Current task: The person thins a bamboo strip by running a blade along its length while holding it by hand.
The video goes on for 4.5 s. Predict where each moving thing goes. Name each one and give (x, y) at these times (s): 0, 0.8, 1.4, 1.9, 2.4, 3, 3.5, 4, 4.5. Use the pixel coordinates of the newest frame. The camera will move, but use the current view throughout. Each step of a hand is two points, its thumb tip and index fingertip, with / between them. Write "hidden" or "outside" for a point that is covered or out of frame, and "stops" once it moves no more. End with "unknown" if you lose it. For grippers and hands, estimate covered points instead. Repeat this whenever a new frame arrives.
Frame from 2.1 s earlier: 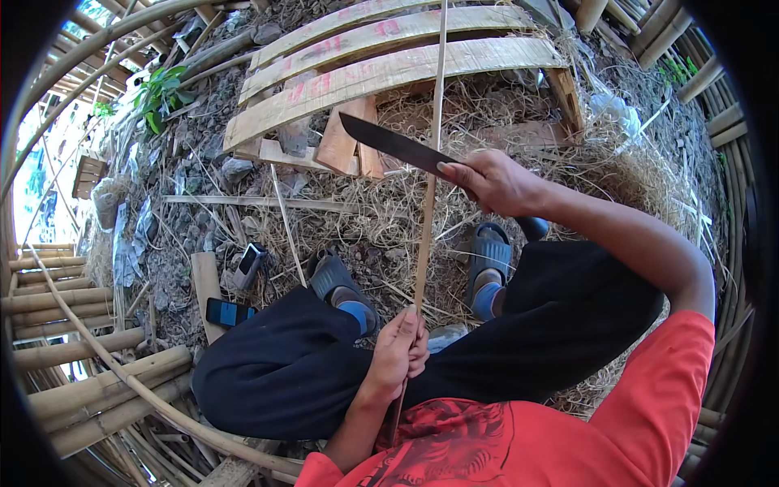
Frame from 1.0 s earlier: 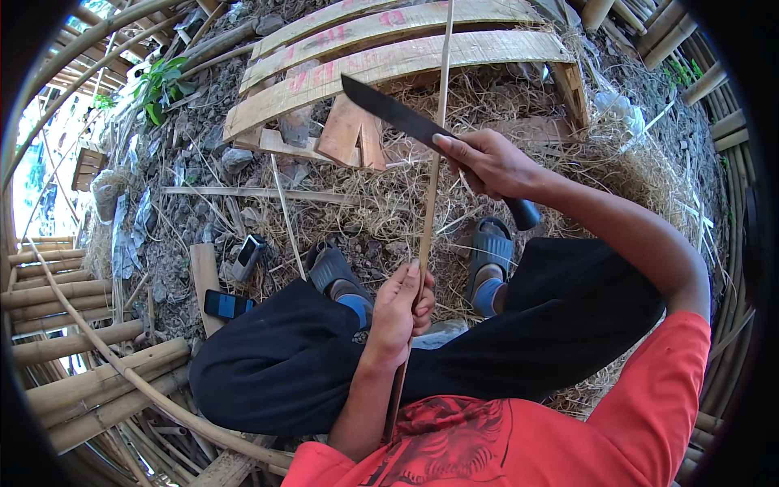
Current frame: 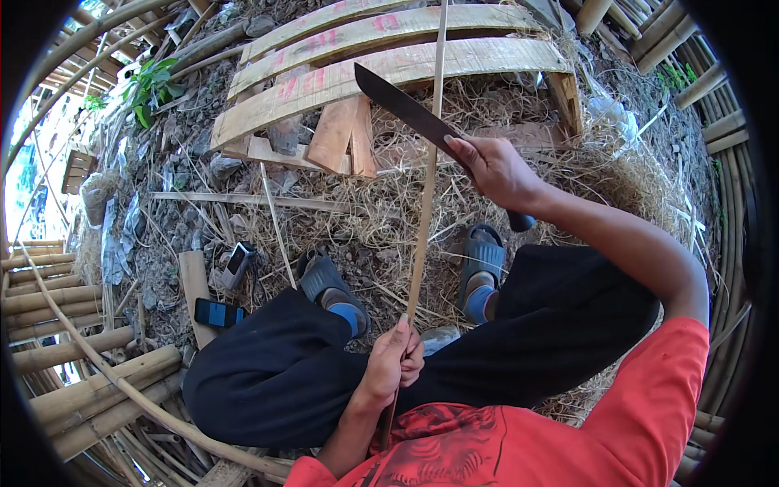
long thin bamboo strip: (425, 222) (427, 220) (428, 220) (427, 217) (428, 221) (420, 224) (405, 227) (409, 225) (415, 225)
machete with dark handle: (443, 135) (451, 131) (448, 112) (444, 120) (444, 153) (440, 132) (409, 174) (429, 134) (427, 128)
left hand: (400, 315)/(410, 345) (400, 317)/(410, 345) (401, 310)/(412, 340) (401, 311)/(412, 339) (402, 312)/(412, 340) (390, 303)/(411, 327) (387, 340)/(402, 362) (384, 332)/(399, 358) (388, 324)/(402, 349)
right hand: (451, 138)/(450, 150) (455, 128)/(480, 168) (451, 110)/(455, 132) (448, 118)/(459, 144) (450, 145)/(467, 177) (445, 130)/(450, 153) (418, 170)/(426, 179) (435, 132)/(450, 160) (428, 121)/(444, 155)

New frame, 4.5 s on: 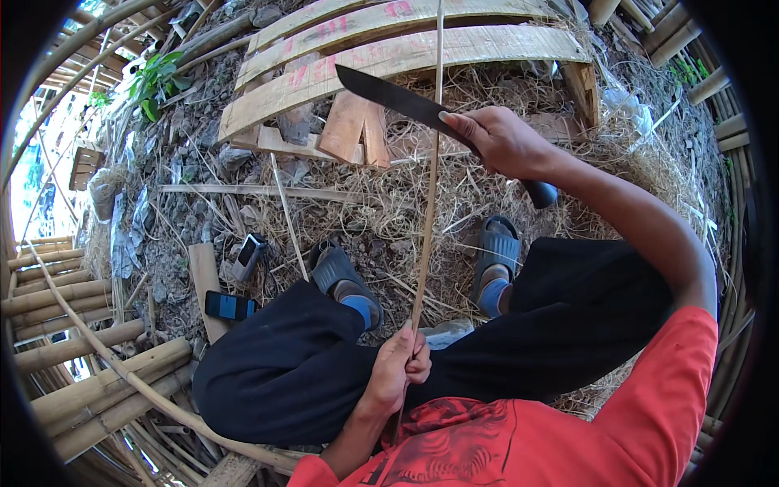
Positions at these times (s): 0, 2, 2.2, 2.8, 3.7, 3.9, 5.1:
long thin bamboo strip: (430, 219) (431, 230) (431, 231) (429, 234) (417, 231) (427, 228) (421, 218)
machete with dark handle: (443, 119) (456, 140) (454, 152) (442, 202) (425, 177) (425, 179) (427, 149)
right hand: (444, 112)/(460, 147) (459, 139)/(470, 168) (461, 154)/(476, 183) (455, 205)/(474, 220) (432, 177)/(467, 193) (428, 178)/(466, 201) (436, 148)/(465, 174)

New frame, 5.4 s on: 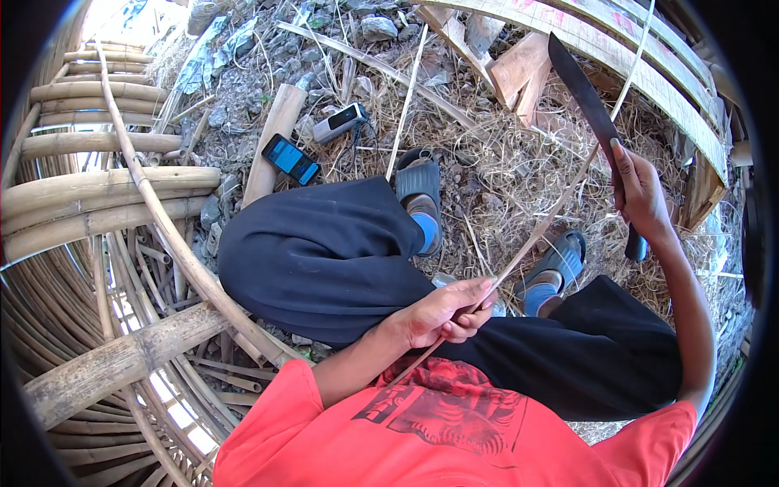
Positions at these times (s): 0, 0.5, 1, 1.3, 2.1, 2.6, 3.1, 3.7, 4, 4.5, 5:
long thin bamboo strip: (570, 189) (573, 186) (557, 207) (547, 216) (548, 217) (541, 220) (534, 222) (545, 214) (550, 215) (560, 211) (576, 194)
machete with dark handle: (607, 138) (607, 141) (602, 158) (589, 174) (582, 164) (563, 193) (547, 198) (589, 161) (589, 162) (596, 155) (616, 150)
left hand: (485, 272)/(483, 303) (492, 269)/(489, 298) (491, 274)/(487, 300) (489, 271)/(487, 298) (496, 265)/(495, 291) unknown
right hand: (618, 140)/(616, 178) (615, 144)/(617, 184) (606, 156)/(611, 203) (595, 178)/(599, 220) (598, 178)/(586, 186) (577, 193)/(574, 215) (575, 191)/(567, 197) (600, 164)/(596, 192) (601, 160)/(590, 177) (605, 162)/(599, 188) (628, 150)/(624, 184)

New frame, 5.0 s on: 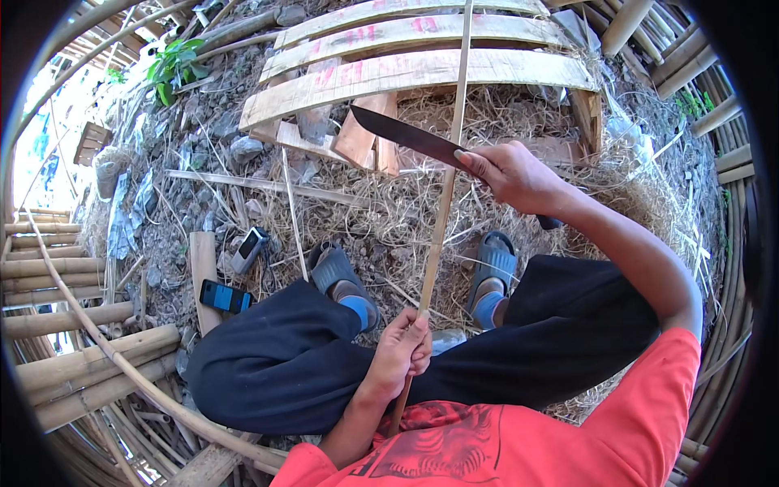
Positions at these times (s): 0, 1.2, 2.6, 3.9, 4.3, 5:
long thin bamboo strip: (443, 217) (448, 196) (430, 211) (440, 188) (441, 181) (453, 216)
machete with dark handle: (455, 156) (476, 99) (429, 189) (446, 257) (465, 203) (496, 122)
left hand: (421, 311)/(424, 328) (423, 312)/(432, 331) (410, 311)/(417, 341) (420, 318)/(424, 343) (420, 321)/(425, 348) (422, 329)/(424, 357)
right hand: (462, 149)/(483, 177) (477, 91)/(494, 124) (435, 195)/(440, 204) (460, 238)/(462, 227) (485, 198)/(486, 190) (509, 134)/(515, 137)

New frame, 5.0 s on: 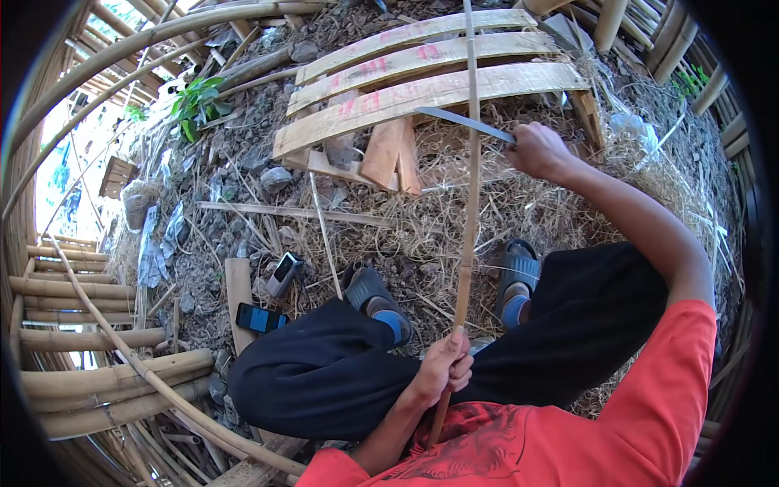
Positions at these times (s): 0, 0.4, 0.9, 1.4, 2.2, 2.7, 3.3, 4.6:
long thin bamboo strip: (471, 222) (458, 206) (441, 198) (430, 198) (427, 192) (455, 174) (505, 177) (525, 182)
machete with dark handle: (502, 135) (486, 132) (467, 165) (485, 161) (471, 184) (471, 180) (533, 89) (557, 95)
left hand: (452, 326)/(456, 354) (437, 318)/(440, 345) (411, 307)/(412, 344) (392, 328)/(405, 349) (421, 274)/(430, 295) (426, 293)/(430, 329) (437, 332)/(435, 367) (452, 338)/(449, 365)
right hand: (514, 144)/(520, 146) (504, 142)/(512, 143) (486, 167)/(492, 164) (500, 163)/(506, 161) (491, 183)/(496, 178) (490, 173)/(496, 167) (547, 102)/(548, 105) (563, 105)/(570, 117)

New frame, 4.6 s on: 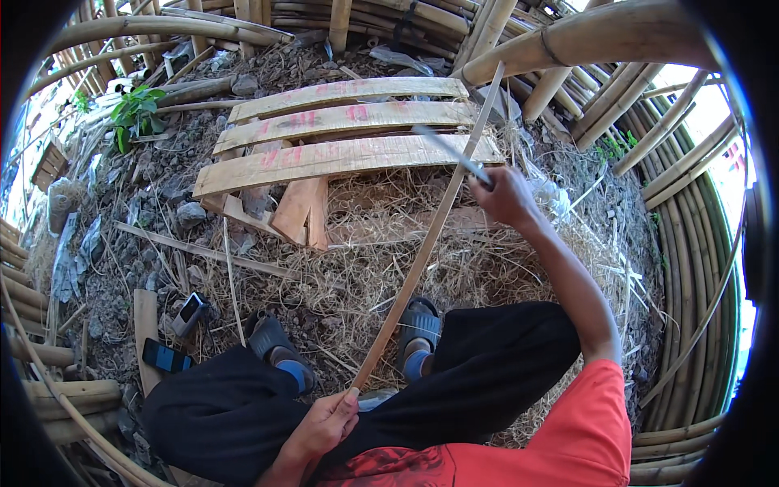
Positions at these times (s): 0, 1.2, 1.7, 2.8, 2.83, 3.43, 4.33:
long thin bamboo strip: (426, 250) (421, 253) (418, 256) (401, 257) stops
machete with dark handle: (471, 167) (446, 218) (444, 217) (447, 217) (450, 213) (461, 169) (463, 180)
left hand: (353, 391)/(352, 415) (359, 372)/(364, 395) (349, 368)/(365, 394) (336, 393)/(341, 421) (334, 396)/(339, 424) (325, 405)/(331, 429) (336, 406)/(334, 424)
right hand: (475, 177)/(480, 187) (456, 238)/(460, 231) (454, 239)/(458, 231) (458, 232)/(460, 225) (459, 228)/(460, 221) (462, 159)/(464, 175) (464, 168)/(462, 187)

